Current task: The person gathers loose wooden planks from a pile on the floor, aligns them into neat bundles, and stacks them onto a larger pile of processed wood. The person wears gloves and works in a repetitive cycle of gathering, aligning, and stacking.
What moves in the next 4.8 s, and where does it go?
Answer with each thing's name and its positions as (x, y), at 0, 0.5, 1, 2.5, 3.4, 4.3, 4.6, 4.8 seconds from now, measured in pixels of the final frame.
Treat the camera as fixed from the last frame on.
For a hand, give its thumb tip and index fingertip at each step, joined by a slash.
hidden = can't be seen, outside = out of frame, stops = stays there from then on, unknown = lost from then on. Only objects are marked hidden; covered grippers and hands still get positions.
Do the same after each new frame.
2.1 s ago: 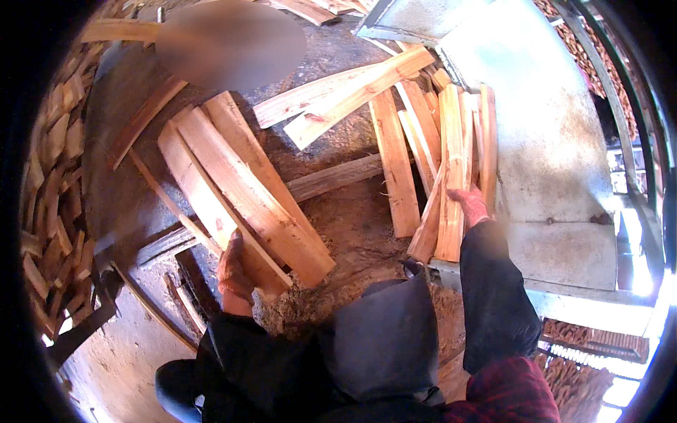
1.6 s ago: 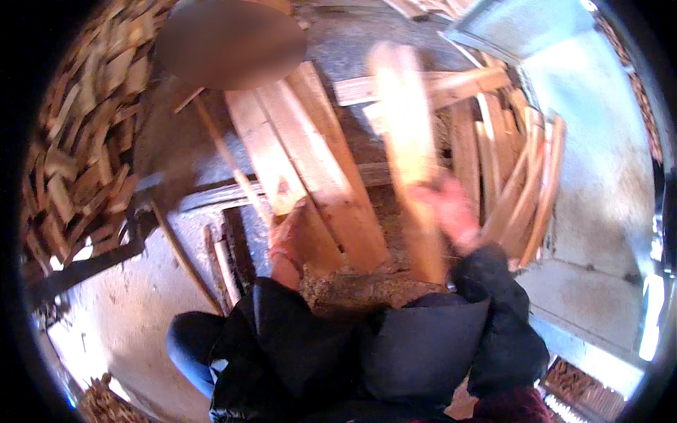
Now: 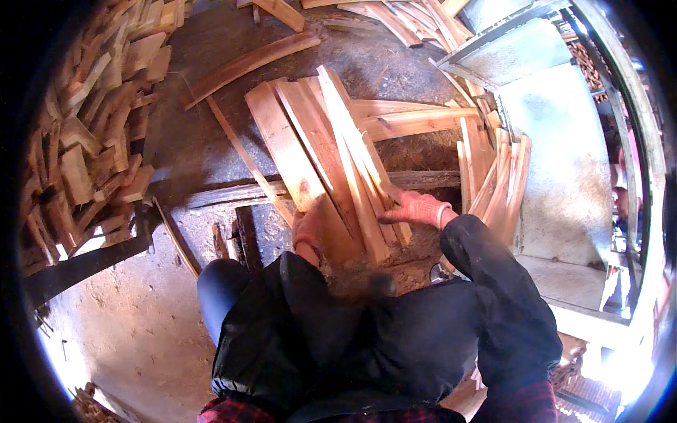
bundle of wide wooden planks: (309, 169) (303, 170) (298, 171) (297, 166) (289, 164) (288, 161) (295, 162) (301, 159)
knotty wooden plank: (351, 174) (337, 171) (339, 163) hidden hidden hidden hidden hidden
long orange wooden plank: (367, 153) (355, 158) (362, 167) stops
pale flat wooden plank: (418, 124) (418, 124) (406, 121) (381, 160) stops
pale pinkish wooden plank: (394, 107) (394, 107) (394, 107) (394, 107) (416, 41) hidden hidden hidden
tan wooden plank: hidden hidden hidden hidden hidden (469, 212) (488, 203) (482, 201)
left hand: (313, 198)/(316, 197) (319, 196)/(304, 196) (304, 200)/(283, 191) (298, 189)/(288, 186) (283, 217)/(280, 202) (266, 190)/(273, 193) (275, 189)/(279, 190) (280, 185)/(281, 188)
right hand: (375, 221)/(377, 183) (357, 201)/(372, 187) (402, 146)/(401, 108) (355, 140)/(355, 120) (427, 87)/(442, 69) (451, 211)/(486, 215) (473, 218)/(481, 222) (465, 227)/(472, 221)

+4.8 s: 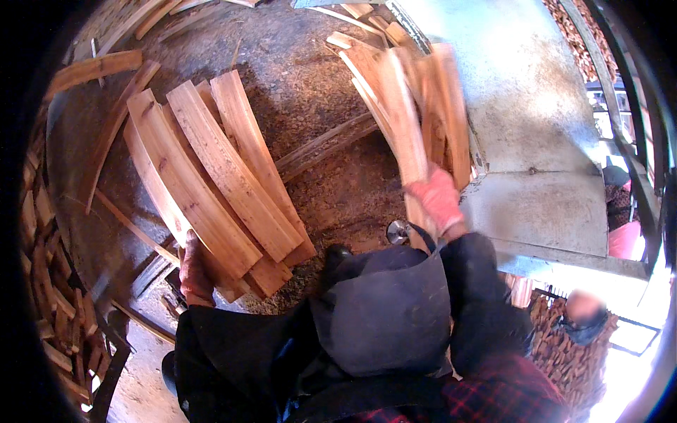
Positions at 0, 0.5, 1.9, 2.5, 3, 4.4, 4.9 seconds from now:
tan wooden plank: (408, 143) (257, 174) stops
broad light wooden plank: (380, 99) (380, 99) (381, 108) (345, 109) (254, 145) stops
smooth light wooden plank: hidden hidden hidden hidden (399, 97) (270, 127) (270, 127)
pair of reddish wooden planks: hidden hidden (437, 109) (437, 109) (437, 109) (437, 109) (422, 114)
right hand: (399, 182)/(409, 168) (410, 136)/(448, 119) (380, 152)/(406, 129) (362, 128)/(360, 115) (399, 112)/(429, 89) (394, 111)/(409, 86) (407, 123)/(426, 119)

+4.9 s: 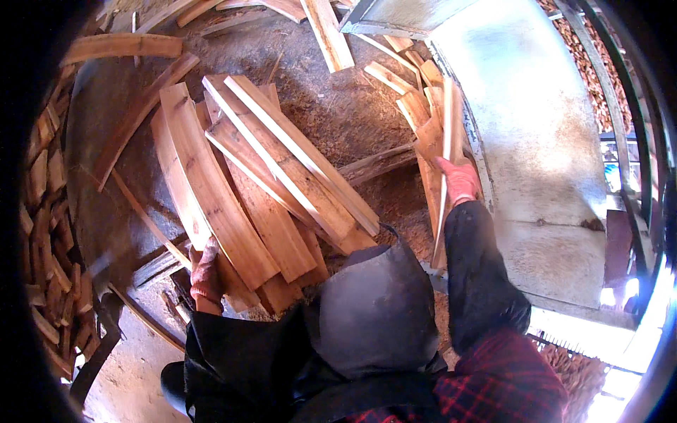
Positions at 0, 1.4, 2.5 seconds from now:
bundle of wide wooden planks: (212, 196) (215, 203) (194, 193)
pair of reddish wooden planks: (451, 159) (405, 70) (233, 193)
right hand: (433, 163)/(451, 161) (405, 46)/(421, 19) (273, 199)/(290, 165)

